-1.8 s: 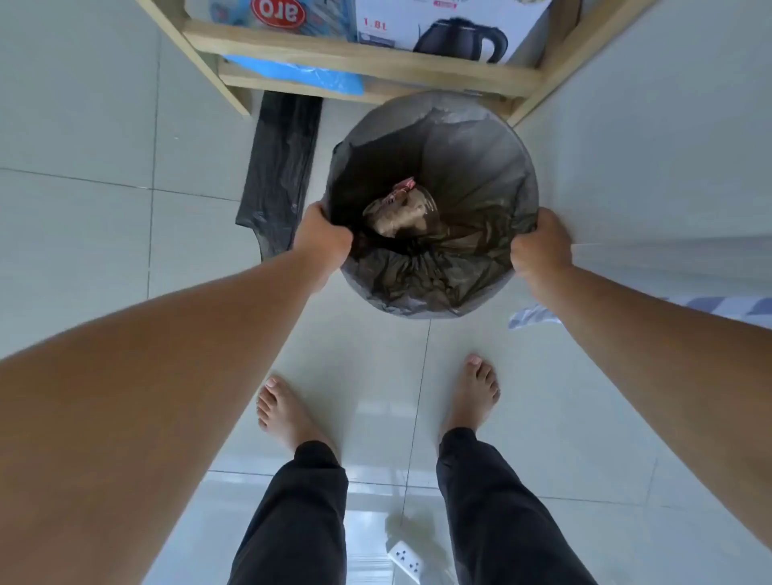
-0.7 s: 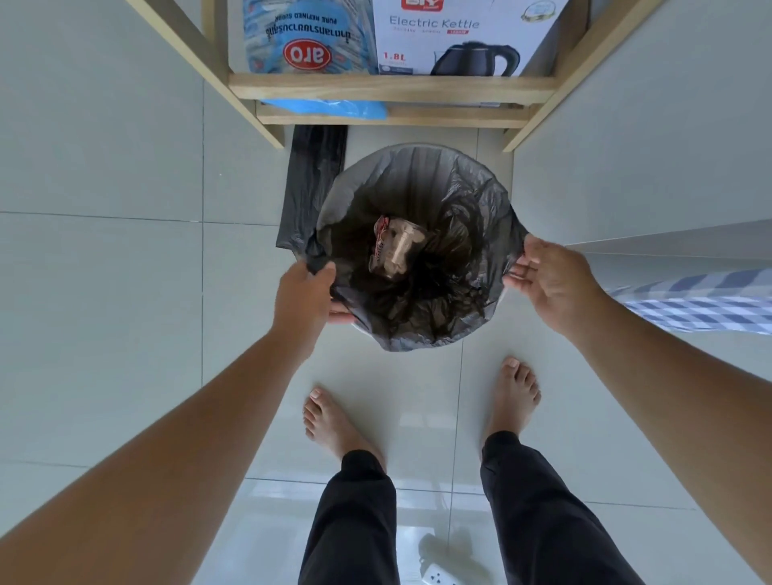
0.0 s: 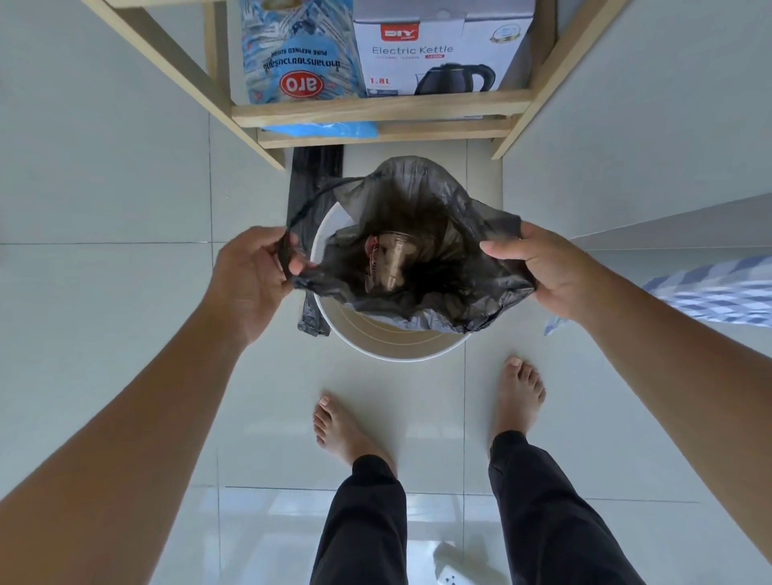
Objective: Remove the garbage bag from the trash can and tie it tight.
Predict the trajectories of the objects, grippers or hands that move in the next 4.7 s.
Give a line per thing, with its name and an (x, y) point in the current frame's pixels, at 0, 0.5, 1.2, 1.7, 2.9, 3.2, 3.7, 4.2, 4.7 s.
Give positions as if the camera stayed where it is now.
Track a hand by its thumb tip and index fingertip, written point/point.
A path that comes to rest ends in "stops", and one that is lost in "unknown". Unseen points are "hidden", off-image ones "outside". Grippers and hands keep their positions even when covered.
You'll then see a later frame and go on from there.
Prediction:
black garbage bag with trash inside: (413, 251) (410, 274) (377, 300) (362, 282) (415, 285) (418, 288) (408, 295) (385, 292) (409, 265)
left hand: (289, 233)/(294, 247) (289, 214)/(304, 223) (233, 309)/(239, 306) (214, 272)/(213, 273) (399, 219)/(404, 235) (416, 235)/(410, 252) (400, 234)/(399, 252) (368, 227)/(375, 241) (380, 242)/(397, 242)
right hand: (479, 248)/(476, 237) (507, 266)/(496, 258) (449, 279)/(446, 243) (480, 231)/(480, 237) (437, 257)/(456, 237) (431, 256)/(447, 237) (414, 239)/(410, 240) (402, 264)/(390, 254) (435, 252)/(418, 250)

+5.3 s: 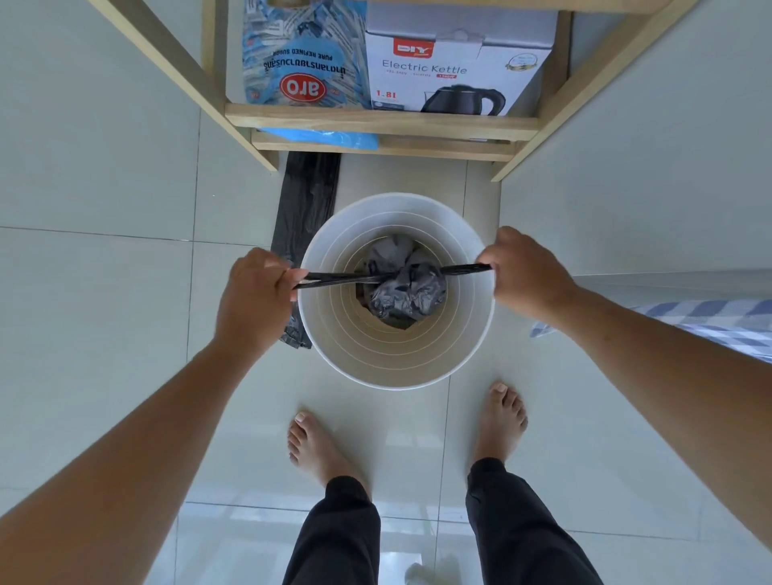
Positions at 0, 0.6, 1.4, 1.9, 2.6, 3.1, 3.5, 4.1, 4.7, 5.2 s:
black garbage bag with trash inside: (402, 283) (397, 301) (414, 314) (405, 319) (408, 316) (412, 319) (404, 305) (411, 288) (488, 329) (534, 381)
left hand: (294, 263)/(292, 292) (392, 256)/(413, 251) (437, 277)/(425, 296) (432, 264)/(424, 282) (413, 297)/(418, 278) (429, 290)/(424, 288) (383, 290)/(391, 294) (386, 261)/(386, 275) (540, 318)/(562, 277) (595, 411)/(619, 402)
right hand: (506, 273)/(478, 266) (478, 277)/(461, 272) (486, 258)/(477, 252) (433, 299)/(437, 297) (450, 296)/(442, 309) (432, 291)/(427, 288) (448, 304)/(447, 299) (414, 320)/(421, 289) (619, 363)/(608, 365) (640, 441)/(632, 440)

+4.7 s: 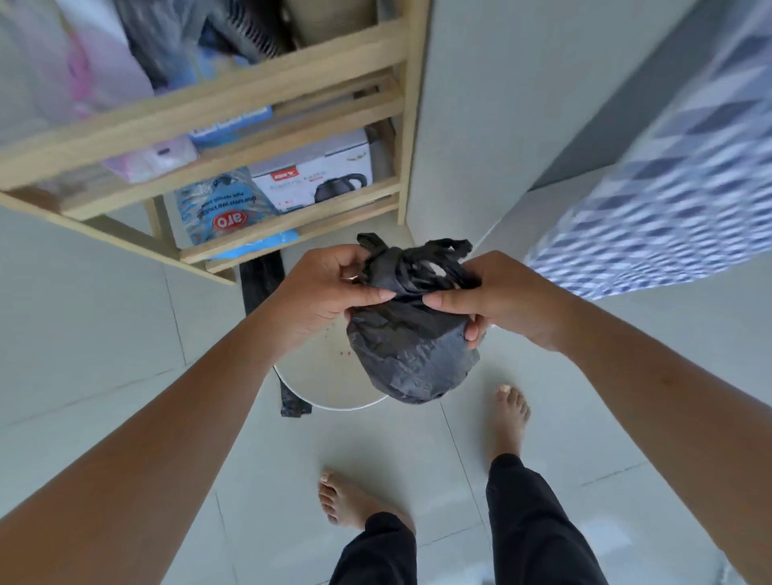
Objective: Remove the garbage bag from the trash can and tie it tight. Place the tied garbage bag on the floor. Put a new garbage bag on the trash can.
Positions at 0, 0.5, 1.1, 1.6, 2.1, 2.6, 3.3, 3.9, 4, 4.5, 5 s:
black garbage bag with trash inside: (413, 328) (497, 362) (501, 317) (485, 320) stops
empty black garbage bag: (262, 280) (262, 280) (262, 280) (262, 280) (262, 280) (262, 280) (262, 280) (265, 324) (259, 333) (211, 400) (225, 399)
white round trash can: (332, 352) (332, 352) (332, 352) (332, 352) (342, 329) (362, 312) (374, 304) stops
left hand: (385, 299)/(389, 273) (492, 349)/(499, 336) (475, 309)/(482, 308) (398, 321)/(409, 312) (283, 374)/(277, 370) (305, 369)/(305, 366) (228, 376)/(238, 385) (268, 354)/(264, 362) (268, 361)/(265, 372) (221, 404)/(210, 399) (187, 390)/(201, 382)
right hand: (424, 304)/(434, 309) (534, 357)/(535, 360) (527, 326)/(522, 309) (511, 333)/(507, 300) (405, 367)/(405, 363) (413, 348)/(414, 349) (314, 396)/(318, 381) (294, 357)/(301, 361) (296, 363)/(298, 369) (250, 383)/(265, 403) (296, 325)/(301, 341)

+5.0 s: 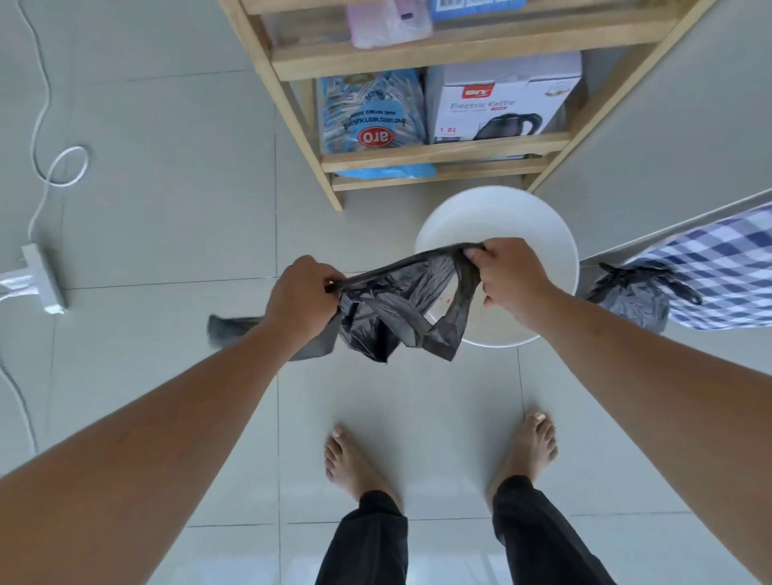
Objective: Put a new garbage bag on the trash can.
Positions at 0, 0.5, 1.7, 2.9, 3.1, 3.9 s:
empty black garbage bag: (386, 304) (460, 285) (591, 258) (540, 249) (532, 269) (523, 280)
left hand: (335, 286)/(346, 284) (448, 270)/(439, 261) (575, 157)/(579, 137) (424, 288)/(424, 298) (423, 295)/(412, 294) (512, 268)/(491, 272)
right hand: (469, 249)/(468, 268) (506, 284)/(509, 260) (692, 225)/(693, 242) (630, 244)/(609, 274) (612, 263)/(602, 292) (568, 249)/(534, 186)

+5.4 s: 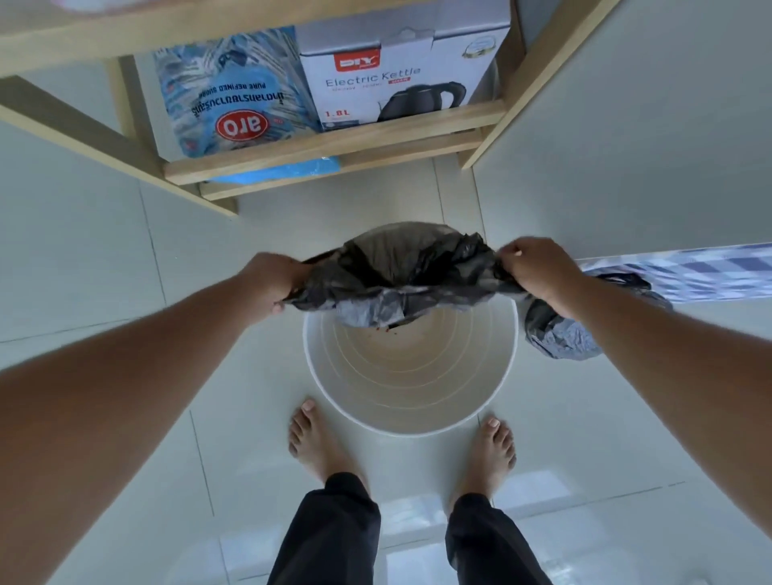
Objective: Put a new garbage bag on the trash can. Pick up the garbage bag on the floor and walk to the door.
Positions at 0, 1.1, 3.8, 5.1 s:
empty black garbage bag: (402, 275) (425, 246) (405, 238) (415, 207)
white round trash can: (409, 338) (430, 241) stops
left hand: (321, 271)/(307, 288) (330, 304)/(339, 300) (324, 187)/(312, 192) (581, 311)/(566, 313)
right hand: (503, 255)/(499, 264) (498, 349)/(495, 344) (499, 251)/(513, 239) (648, 359)/(670, 314)

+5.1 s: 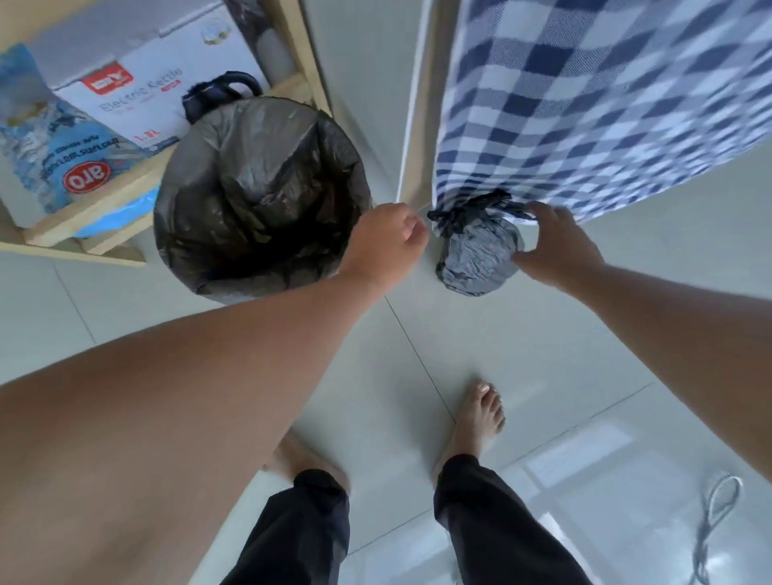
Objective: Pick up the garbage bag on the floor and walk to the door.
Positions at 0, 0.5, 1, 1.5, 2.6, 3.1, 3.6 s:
black garbage bag with trash inside: (479, 248) (504, 268) hidden hidden hidden hidden hidden
left hand: (417, 233)/(412, 240) (515, 248)/(490, 257) unknown
right hand: (516, 258)/(526, 210) (558, 255)/(547, 265) unknown

